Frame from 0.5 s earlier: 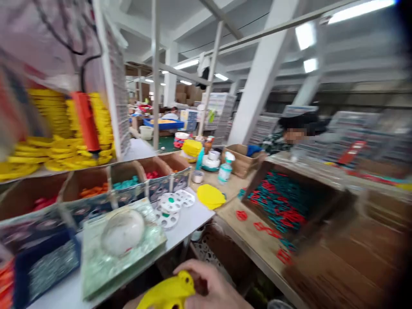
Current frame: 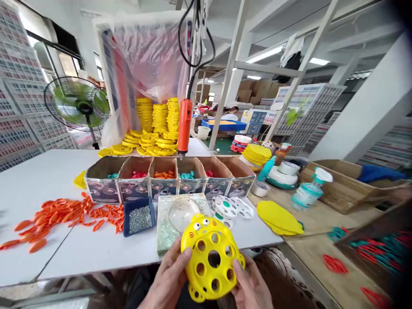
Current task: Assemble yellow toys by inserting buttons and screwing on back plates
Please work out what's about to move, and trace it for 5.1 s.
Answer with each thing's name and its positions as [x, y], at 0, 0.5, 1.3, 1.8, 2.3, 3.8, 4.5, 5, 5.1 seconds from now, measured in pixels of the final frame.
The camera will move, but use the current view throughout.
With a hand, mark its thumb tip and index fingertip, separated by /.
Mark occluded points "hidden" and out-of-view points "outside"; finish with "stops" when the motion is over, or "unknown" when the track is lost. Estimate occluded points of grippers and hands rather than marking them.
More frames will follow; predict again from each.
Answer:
yellow duck toy shell: [211, 257] [138, 289] [100, 304] outside outside outside outside outside outside
orange beak piece: hidden hidden hidden [81, 240] [83, 252] [91, 289] [63, 281] [53, 285] [54, 285]
left hand: [191, 249]/[193, 235] [122, 284]/[133, 275] unknown
right hand: [232, 258]/[233, 251] [166, 235]/[165, 231] [83, 239]/[86, 233] [72, 244]/[83, 238] [80, 259]/[87, 250] [91, 291]/[91, 276] [92, 235]/[86, 234] [76, 234]/[72, 238] [75, 235]/[71, 238]

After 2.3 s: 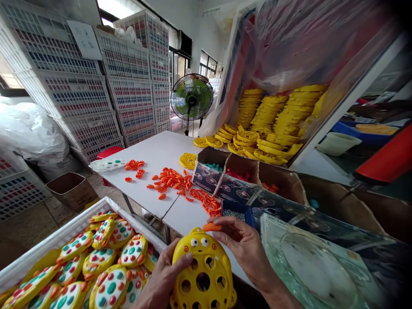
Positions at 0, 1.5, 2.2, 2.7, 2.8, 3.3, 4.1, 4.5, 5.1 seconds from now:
yellow duck toy shell: [202, 275] [213, 299] [193, 265] [184, 258] [185, 259] [198, 274] [203, 283] [206, 282] [207, 283]
orange beak piece: [212, 227] [216, 266] [192, 238] [185, 234] [186, 235] [201, 250] [209, 264] [213, 272] [218, 279]
orange crest piece: hidden hidden hidden [187, 197] [191, 201] [201, 234] [210, 245] [211, 250] [216, 256]
left hand: [194, 253]/[198, 246] [211, 272]/[210, 258] [186, 241]/[186, 231] [179, 238]/[180, 228] [180, 238]/[182, 228] [195, 254]/[194, 240] [203, 270]/[203, 250] [208, 278]/[207, 254] [213, 285]/[212, 267]
right hand: [213, 234]/[213, 227] [218, 269]/[213, 251] [203, 210]/[197, 205] [188, 199]/[184, 200] [191, 201]/[186, 201] [203, 235]/[194, 233] [210, 248]/[203, 246] [212, 251]/[207, 248] [212, 255]/[210, 259]

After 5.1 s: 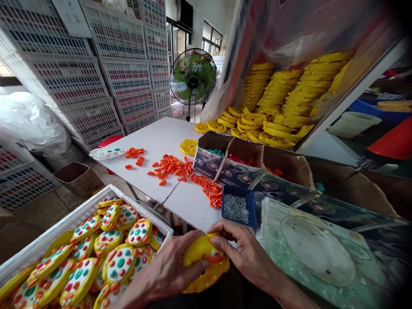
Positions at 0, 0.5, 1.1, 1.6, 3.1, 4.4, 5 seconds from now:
yellow duck toy shell: [205, 262] [209, 261] [207, 278] [205, 262] [160, 241] [155, 250] [155, 253]
orange beak piece: [216, 258] [221, 265] [214, 269] [205, 270] [179, 238] [171, 259] [169, 264]
orange crest piece: [214, 238] [215, 241] [216, 245] [208, 250] [187, 236] hidden hidden
orange foot piece: hidden hidden hidden hidden hidden [155, 217] [160, 226]
left hand: [210, 263]/[210, 247] [213, 269]/[214, 257] [206, 274]/[208, 250] [194, 278]/[202, 254] [154, 224]/[157, 215] [157, 236]/[164, 222] [160, 245]/[163, 233]
right hand: [210, 236]/[208, 240] [215, 236]/[216, 246] [217, 246]/[208, 239] [212, 260]/[204, 236] [191, 227]/[190, 217] [156, 221]/[151, 220] [159, 227]/[158, 222]

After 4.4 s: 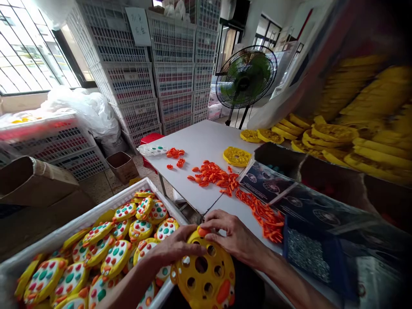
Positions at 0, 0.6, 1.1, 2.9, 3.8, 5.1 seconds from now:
yellow duck toy shell: [203, 270] [202, 273] [196, 255] [180, 239] [172, 207] [205, 249]
orange beak piece: [223, 291] [220, 296] [216, 275] hidden [178, 189] [190, 253]
orange crest piece: hidden hidden hidden hidden [180, 183] [175, 246]
orange foot piece: [203, 231] [207, 242] [195, 224] [176, 229] [148, 210] [228, 279]
orange foot piece: hidden hidden hidden [179, 162] [203, 204] [222, 206]
left hand: [206, 254]/[209, 237] [208, 266]/[209, 251] [200, 247]/[203, 232] [183, 250]/[183, 231] [164, 208]/[162, 200] [187, 243]/[194, 221]
right hand: [205, 236]/[198, 232] [207, 243]/[205, 237] [209, 205]/[206, 204] [181, 161]/[177, 163] [204, 201]/[201, 206] [222, 206]/[219, 210]

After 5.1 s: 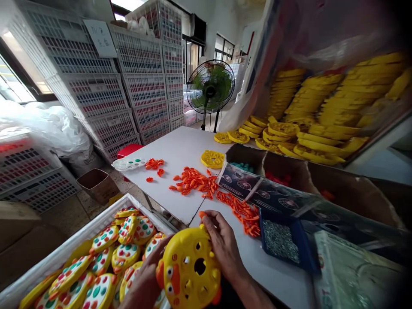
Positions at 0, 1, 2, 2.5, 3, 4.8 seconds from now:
yellow duck toy shell: [191, 268] [211, 289] outside outside hidden hidden
orange beak piece: [176, 278] [191, 308] hidden hidden hidden hidden
orange crest piece: [160, 274] [177, 307] hidden hidden hidden hidden
orange foot piece: [216, 296] outside hidden hidden hidden hidden
orange foot piece: [203, 215] [216, 246] outside outside hidden hidden
left hand: [171, 268]/[179, 238] [208, 266]/[209, 246] unknown
right hand: [203, 217]/[202, 221] [221, 253]/[212, 238] outside/[307, 296] unknown

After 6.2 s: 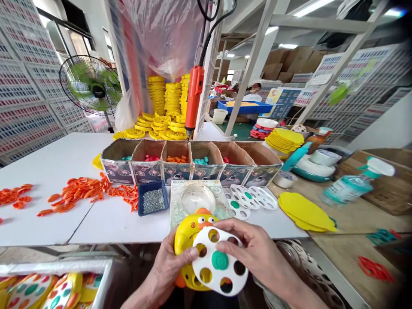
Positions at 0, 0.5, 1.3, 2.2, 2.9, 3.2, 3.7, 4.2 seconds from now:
yellow duck toy shell: [196, 247] [198, 250] [194, 241] [195, 252] [205, 249] [204, 244] [203, 240] [203, 236]
orange beak piece: [207, 226] [209, 234] [194, 217] [192, 228] [207, 224] [205, 216] [206, 215] [212, 212]
orange crest piece: [203, 211] [204, 217] [191, 207] [193, 212] [210, 211] [211, 207] [212, 206] [215, 202]
orange foot piece: hidden hidden hidden [229, 285] [231, 291] [220, 287] [217, 284] [217, 281]
orange foot piece: [181, 281] [181, 288] [172, 274] [167, 280] [174, 255] [172, 250] [170, 243] [167, 236]
white perforated disc with green center: [220, 260] [213, 276] [200, 251] [193, 267] [200, 259] [194, 247] [194, 244] [198, 242]
left hand: [201, 251]/[200, 228] [207, 261]/[204, 237] [187, 231]/[186, 222] [182, 244]/[181, 226] [195, 258]/[180, 215] [210, 278]/[200, 225] [207, 287]/[189, 214] [195, 266]/[185, 221]
right hand: [216, 247]/[210, 232] [207, 257]/[214, 251] [209, 270]/[217, 234] [219, 249]/[205, 231] [224, 245]/[214, 235] [217, 242]/[211, 234] [215, 255]/[212, 228] [222, 248]/[223, 220]

